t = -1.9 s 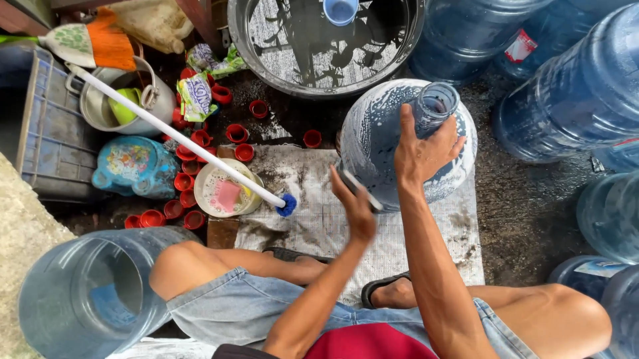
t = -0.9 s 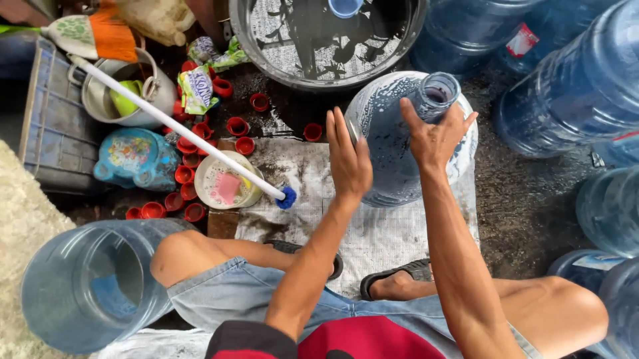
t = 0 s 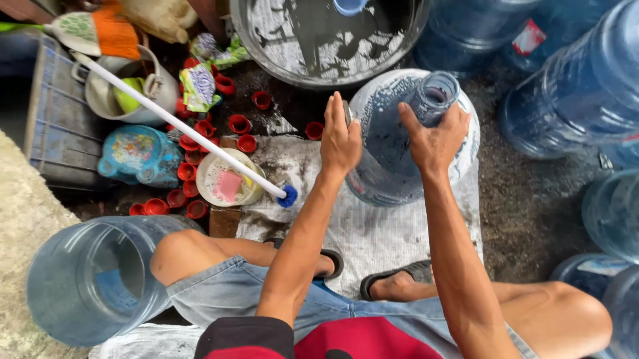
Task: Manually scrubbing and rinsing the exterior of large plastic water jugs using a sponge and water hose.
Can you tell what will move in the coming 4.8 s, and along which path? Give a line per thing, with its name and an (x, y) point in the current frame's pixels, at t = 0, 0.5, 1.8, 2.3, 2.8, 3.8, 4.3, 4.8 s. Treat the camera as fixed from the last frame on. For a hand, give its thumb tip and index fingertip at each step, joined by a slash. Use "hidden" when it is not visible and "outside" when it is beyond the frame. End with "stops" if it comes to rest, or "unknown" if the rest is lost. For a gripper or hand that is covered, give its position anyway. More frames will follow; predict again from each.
soapy blue water jug: (409, 135) (410, 135) (423, 128) (422, 128) (423, 131) (425, 128) (420, 128) (424, 131)
dark wooden scrub brush: (347, 114) (340, 128) hidden hidden hidden hidden (355, 149) (400, 161)
left hand: (359, 124)/(341, 92) (349, 131)/(330, 111) (398, 150)/(386, 118) (398, 139)/(392, 99) (396, 94)/(394, 65) (384, 133)/(377, 99) (364, 152)/(346, 128) (410, 170)/(392, 133)
right hand: (399, 105)/(433, 99) (395, 100)/(431, 96) (411, 102)/(451, 93) (412, 104)/(451, 90) (415, 104)/(451, 94) (416, 104)/(451, 95) (415, 102)/(448, 95) (415, 112)/(441, 88)

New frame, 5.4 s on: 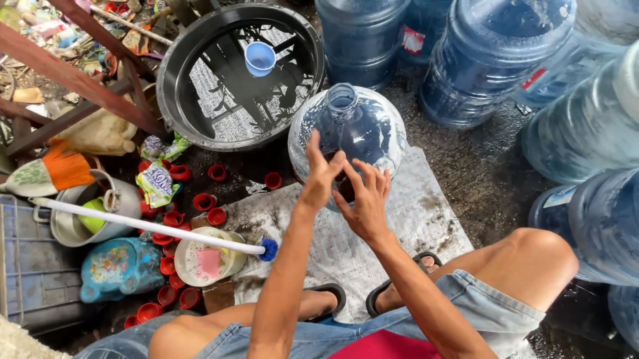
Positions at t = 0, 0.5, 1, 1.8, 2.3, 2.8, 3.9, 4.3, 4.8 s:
soapy blue water jug: (347, 138) (345, 145) (328, 157) (327, 159) (321, 161) (322, 164) (321, 167) stops
dark wooden scrub brush: (345, 183) (383, 140) (386, 139) (372, 134) (341, 123) (308, 116) (352, 161) (345, 167) (342, 170)
left hand: (341, 152)/(317, 129) (358, 125)/(336, 100) (342, 126)/(324, 120) (347, 128)/(322, 124) (333, 152)/(305, 122) (316, 159)/(292, 119) (297, 155)/(301, 139) stops
right hand: (335, 193)/(343, 159) (374, 154)/(387, 129) (376, 155)/(389, 136) (357, 150)/(372, 132) (342, 136)/(344, 118) (327, 126)/(321, 113) (350, 184)/(358, 148) (336, 196)/(357, 143) (324, 199)/(355, 143)

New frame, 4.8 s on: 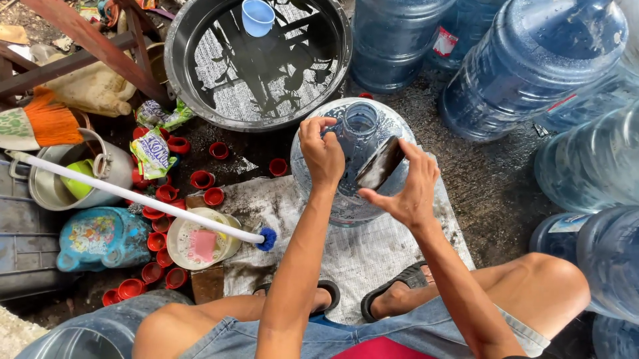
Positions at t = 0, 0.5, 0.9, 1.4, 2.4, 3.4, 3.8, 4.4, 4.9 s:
dark wooden scrub brush: (380, 165) (375, 169) (373, 173) (371, 172) (370, 173) (370, 174) (371, 181) (374, 192) (405, 153)
right hand: (355, 193)/(399, 138) (351, 197)/(395, 144) (350, 199)/(394, 148) (348, 198)/(393, 149) (346, 200)/(392, 149) (349, 200)/(394, 147) (349, 212)/(387, 152) (358, 212)/(391, 155) (372, 181)/(414, 135)

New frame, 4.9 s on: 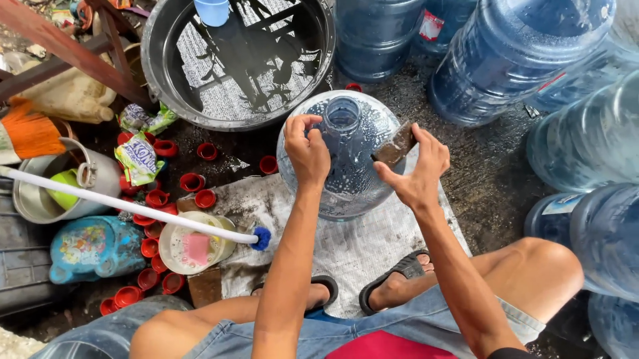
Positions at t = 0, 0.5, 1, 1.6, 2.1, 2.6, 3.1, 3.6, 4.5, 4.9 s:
dark wooden scrub brush: (395, 146) (376, 146) (368, 145) (385, 147) (368, 182) (380, 193) (391, 193) (396, 196) (417, 154) (414, 126)
left hand: (315, 136)/(322, 125) (316, 137)/(324, 125) (316, 140)/(324, 129) (315, 138)/(324, 127) (315, 132)/(325, 124) (374, 130)/(344, 109) (369, 125)/(350, 109) (371, 124)/(350, 110) (372, 125)/(349, 109) (370, 127)/(344, 113)
right hand: (364, 175)/(405, 126) (349, 179)/(390, 124) (345, 177)/(386, 118) (360, 176)/(393, 121) (354, 206)/(383, 149) (360, 211)/(405, 155) (373, 208)/(420, 167) (377, 208)/(420, 181) (404, 164)/(425, 145) (398, 142)/(420, 123)

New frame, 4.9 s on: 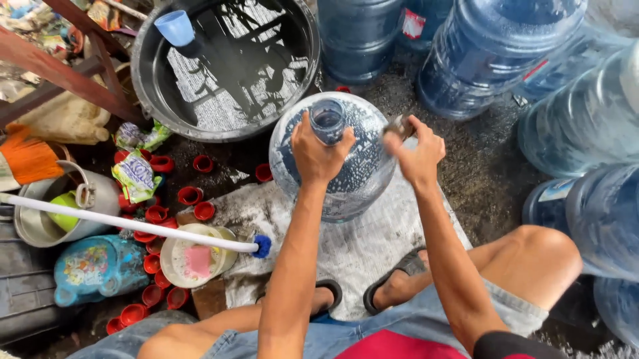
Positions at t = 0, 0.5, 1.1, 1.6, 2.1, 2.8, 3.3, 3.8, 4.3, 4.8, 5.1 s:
soapy blue water jug: (332, 155) (331, 158) (330, 164) (328, 164) (328, 164) (320, 173) (320, 181) (319, 187) (313, 181) (316, 178) (317, 177)
dark wooden scrub brush: (397, 130) (397, 128) (400, 160) (403, 166) (402, 160) (379, 176) (377, 166) (386, 178) (390, 175) stops
left hand: (352, 134)/(326, 122) (354, 133)/(328, 122) (352, 133)/(326, 124) (353, 136)/(326, 126) (354, 137)/(326, 125) (346, 153)/(331, 138) (341, 160)/(326, 148) (339, 160)/(320, 155) (338, 160)/(322, 147) stops
right hand: (382, 146)/(403, 126) (395, 130)/(403, 122) (389, 167)/(407, 148) (392, 181)/(410, 164) (387, 179)/(411, 156) (366, 196)/(393, 160) (368, 172)/(390, 142) (373, 188)/(394, 159) (378, 192)/(396, 172) (369, 208)/(395, 169) (373, 203)/(398, 170)

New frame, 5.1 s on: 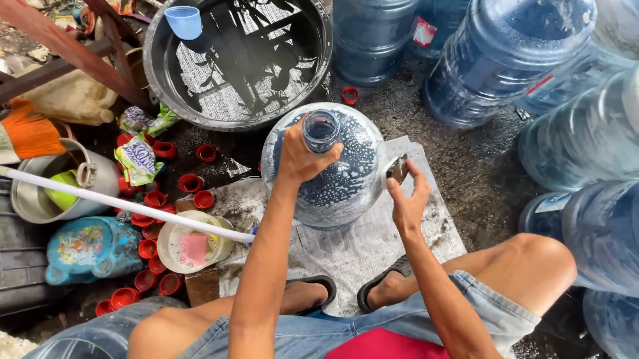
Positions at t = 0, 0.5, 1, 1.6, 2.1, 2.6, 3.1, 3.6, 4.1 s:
dark wooden scrub brush: (396, 170) (370, 192) (353, 211) (358, 211) (358, 211) (369, 210) (368, 198) (377, 172) (368, 196)
right hand: (376, 195)/(403, 164) (355, 215)/(384, 168) (337, 230)/(370, 180) (341, 231)/(374, 186) (342, 230)/(377, 180) (355, 227)/(385, 175) (351, 224)/(379, 176) (352, 205)/(381, 157) (352, 219)/(379, 170)

